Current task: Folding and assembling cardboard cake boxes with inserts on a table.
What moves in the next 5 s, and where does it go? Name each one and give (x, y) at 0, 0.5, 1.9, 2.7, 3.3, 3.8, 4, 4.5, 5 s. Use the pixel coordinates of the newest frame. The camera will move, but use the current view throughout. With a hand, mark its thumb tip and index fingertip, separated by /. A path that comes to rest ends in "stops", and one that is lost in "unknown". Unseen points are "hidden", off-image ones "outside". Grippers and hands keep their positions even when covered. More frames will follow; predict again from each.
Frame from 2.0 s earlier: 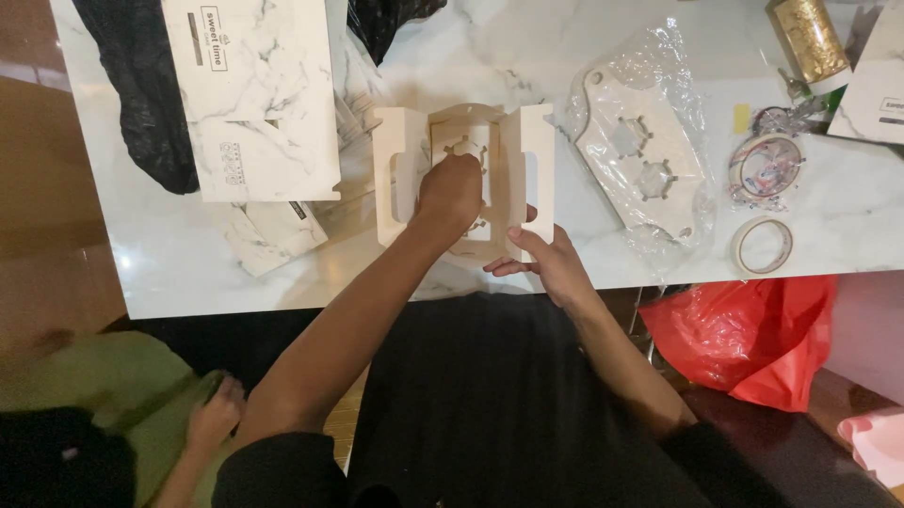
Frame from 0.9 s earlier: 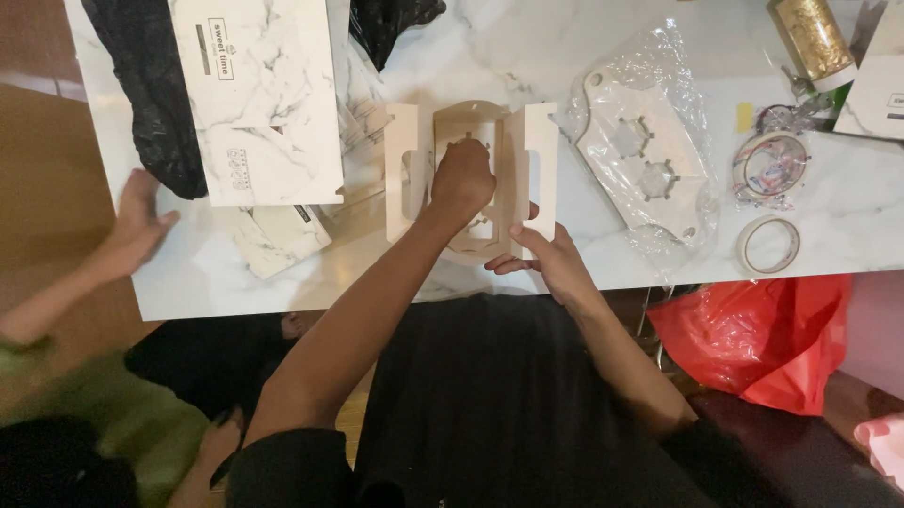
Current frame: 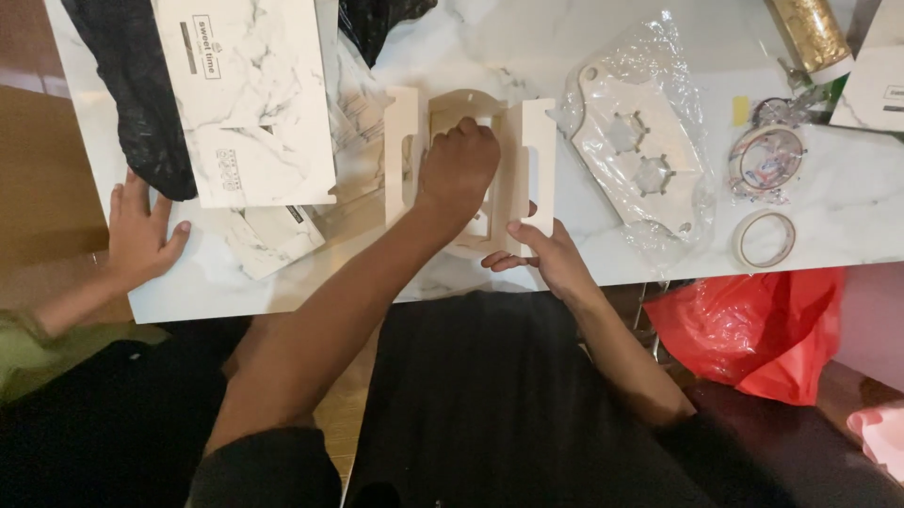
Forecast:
marble-patterned cardboard cake box: (469, 175) (466, 173) (486, 179) (502, 187) (513, 198) (526, 197) (525, 201) stops
white cardboard insert with two holes: (468, 183) (463, 186) (472, 182) (471, 188) (479, 192) (476, 196) stops
left hand: (471, 143)/(472, 146) (468, 132)/(470, 139) (458, 134)/(461, 139) (452, 146)/(452, 158) (452, 159)/(446, 167) (455, 166)/(452, 164) (462, 175)/(460, 178) (466, 204)/(471, 191) (469, 192)/(469, 190)
right hand: (512, 223)/(498, 218) (517, 225)/(502, 224) (552, 229)/(533, 238) (566, 226)/(547, 232) (589, 222)/(564, 215) (592, 229)/(592, 239) (589, 223)/(587, 238) (585, 221)/(568, 227) (585, 224)/(578, 236)

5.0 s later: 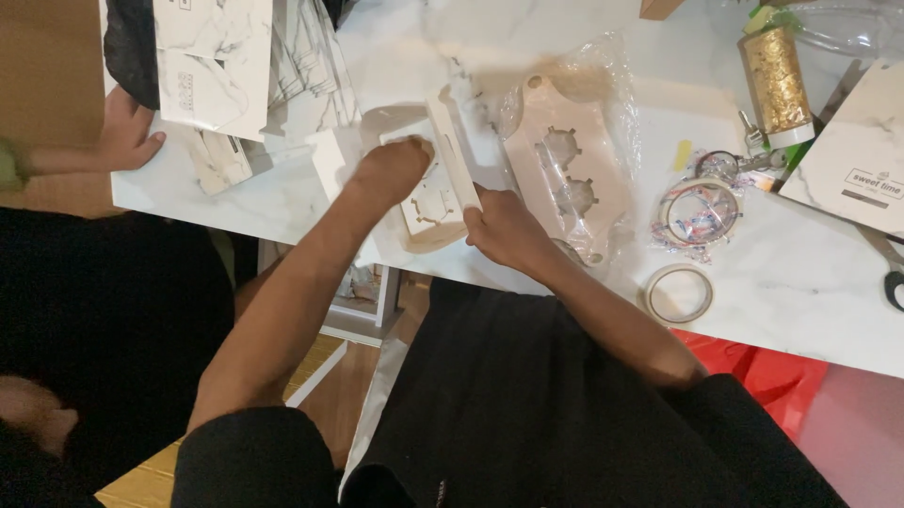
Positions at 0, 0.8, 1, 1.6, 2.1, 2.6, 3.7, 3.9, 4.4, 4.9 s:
left hand: (409, 169)/(411, 168) (415, 191)/(409, 187) (422, 194)/(411, 182) (426, 196)/(419, 185) (427, 190)/(424, 180) (424, 184)/(431, 179) (443, 227)/(452, 223) (445, 228)/(453, 219) (439, 226)/(452, 216) (439, 235)/(438, 226)
right hand: (466, 213)/(467, 226) (475, 225)/(466, 232) (476, 225)/(467, 235) (473, 230)/(472, 242) stops

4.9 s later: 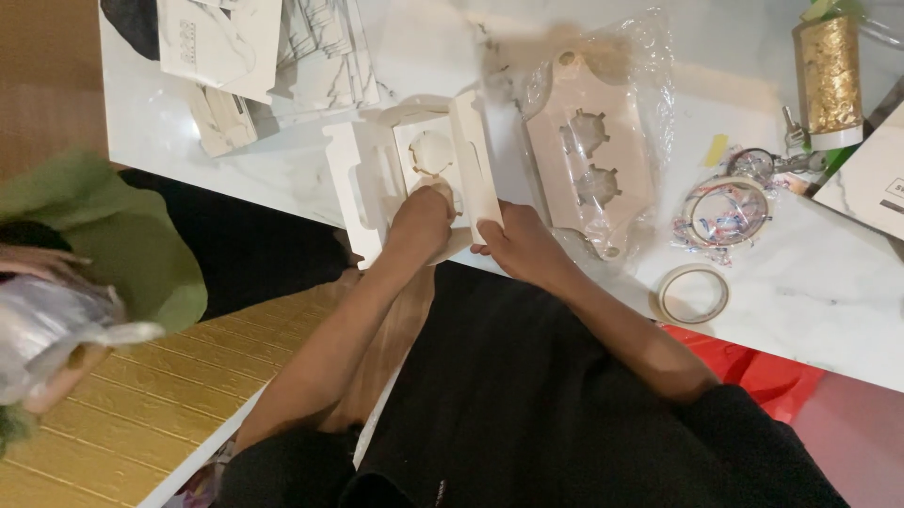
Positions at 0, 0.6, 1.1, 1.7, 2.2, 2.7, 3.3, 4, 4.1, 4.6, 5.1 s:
marble-patterned cardboard cake box: (415, 175) (415, 173) (424, 167) (418, 175) (416, 179) (415, 181) (417, 195) (422, 192) (427, 186) (398, 148) (395, 134)
white cardboard insert with two holes: (431, 169) (432, 168) (434, 162) (433, 173) (431, 176) (431, 177) (430, 190) (436, 187) (441, 177) (401, 147) (392, 125)
left hand: (448, 225)/(447, 215) (449, 226)/(452, 223) (427, 202)/(432, 209) (420, 234)/(429, 220) (430, 227)/(429, 219) (407, 186)/(414, 192) (416, 206)/(424, 225) (424, 215)/(429, 217) (444, 198)/(438, 200) (314, 92)/(318, 58) (293, 104)/(321, 108)
right hand: (481, 226)/(476, 236) (483, 227)/(477, 232) (492, 222)/(485, 228) (487, 224)/(476, 231) (489, 228)/(482, 238) (481, 233)/(479, 238) (491, 227)/(487, 237) (499, 223)/(489, 216) (505, 215)/(500, 211) (470, 160)/(463, 136) (511, 137)/(532, 125)

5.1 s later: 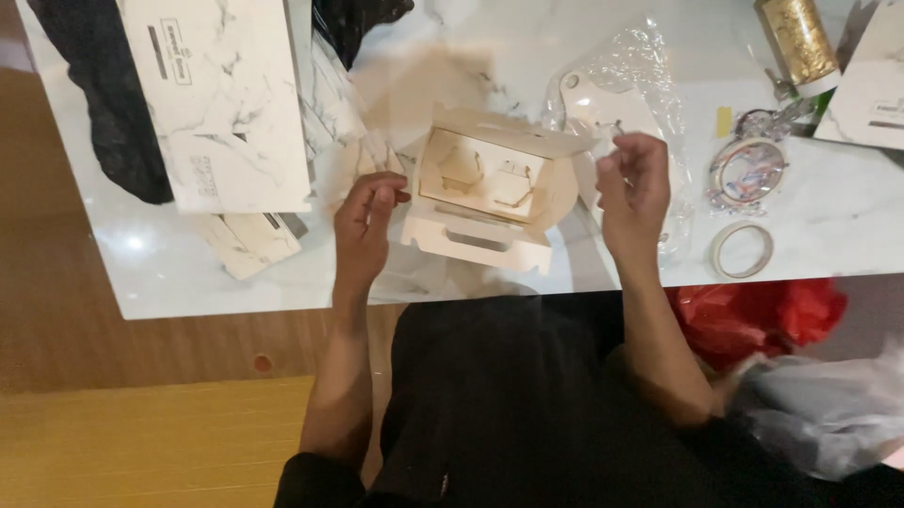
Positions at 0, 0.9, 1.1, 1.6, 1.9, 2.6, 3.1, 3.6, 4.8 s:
marble-patterned cardboard cake box: (487, 183) (503, 186) (502, 183) (507, 181) (497, 173) (513, 177) stops
left hand: (385, 186)/(406, 181) (431, 178)/(429, 141) (426, 175)/(416, 174) (410, 192)/(425, 161) (451, 234)/(422, 99) (470, 180)/(479, 163) (488, 194)/(490, 172) (482, 179)/(486, 176) (486, 173)/(482, 172)
right hand: (607, 155)/(619, 139) (579, 206)/(592, 172) (579, 204)/(590, 157) (588, 218)/(604, 150) (534, 271)/(623, 132) (549, 200)/(582, 168) (532, 209)/(563, 196) (545, 207)/(546, 223) (541, 212)/(525, 213)

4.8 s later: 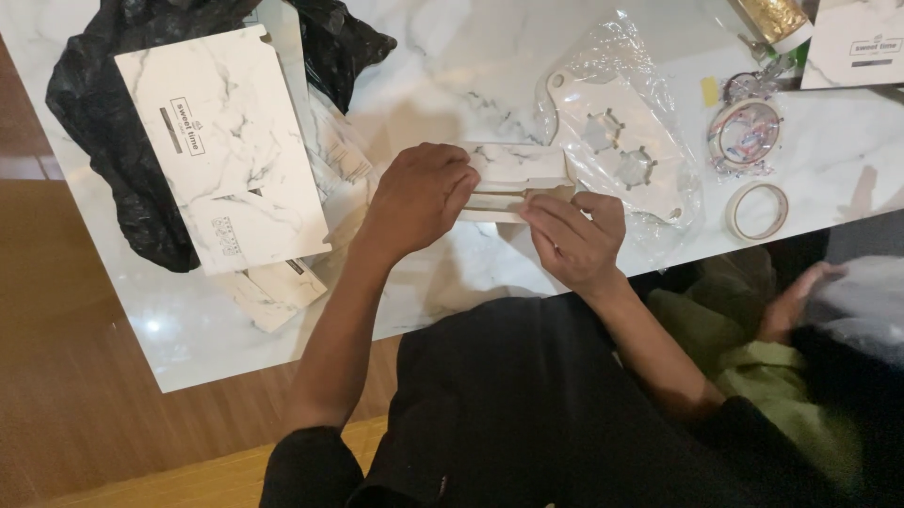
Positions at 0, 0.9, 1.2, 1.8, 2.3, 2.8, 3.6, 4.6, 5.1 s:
marble-patterned cardboard cake box: (500, 183) (503, 183) (502, 185) (505, 182) (506, 189) (502, 187) (498, 185) (499, 184) (481, 177)
left hand: (474, 181)/(470, 181) (474, 202)/(481, 188) (477, 198)/(480, 189) (476, 182)/(481, 182) (487, 209)/(487, 195) (496, 202)/(485, 192) (435, 219)/(423, 188) (419, 192)/(420, 188) (491, 191)/(486, 169)
right hand: (533, 208)/(518, 212) (517, 219)/(503, 211) (521, 220)/(507, 207) (530, 210)/(515, 194) (563, 189)/(561, 177) (527, 190)/(539, 164) (450, 198)/(451, 195) (468, 184)/(468, 183) (594, 165)/(588, 159)

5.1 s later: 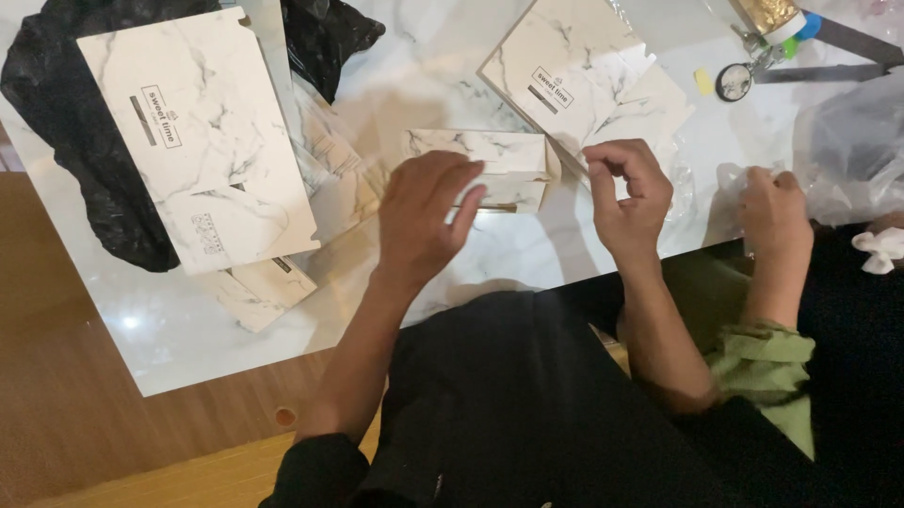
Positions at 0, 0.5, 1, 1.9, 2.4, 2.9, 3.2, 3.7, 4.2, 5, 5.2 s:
marble-patterned cardboard cake box: (476, 171) (482, 171) (478, 169) (476, 169) (476, 168) (477, 163) (476, 167) (472, 172) (468, 172) (465, 152) (462, 151)
left hand: (487, 185)/(481, 162) (533, 172)/(531, 178) (531, 167)/(532, 170) (528, 160)/(533, 164) (530, 165)/(532, 167) (527, 162)/(532, 157) (522, 166)/(527, 156) (530, 191)/(536, 158) (401, 187)/(396, 168) (415, 192)/(380, 139) (404, 185)/(379, 143)
right hand: (591, 159)/(585, 152) (558, 184)/(559, 167) (557, 181)/(556, 165) (554, 174)/(553, 157) (545, 172)/(551, 150) (558, 169)/(557, 164) (553, 166)/(557, 148) (555, 175)/(558, 175) (571, 160)/(566, 149) (545, 92)/(531, 69) (546, 127)/(534, 83)

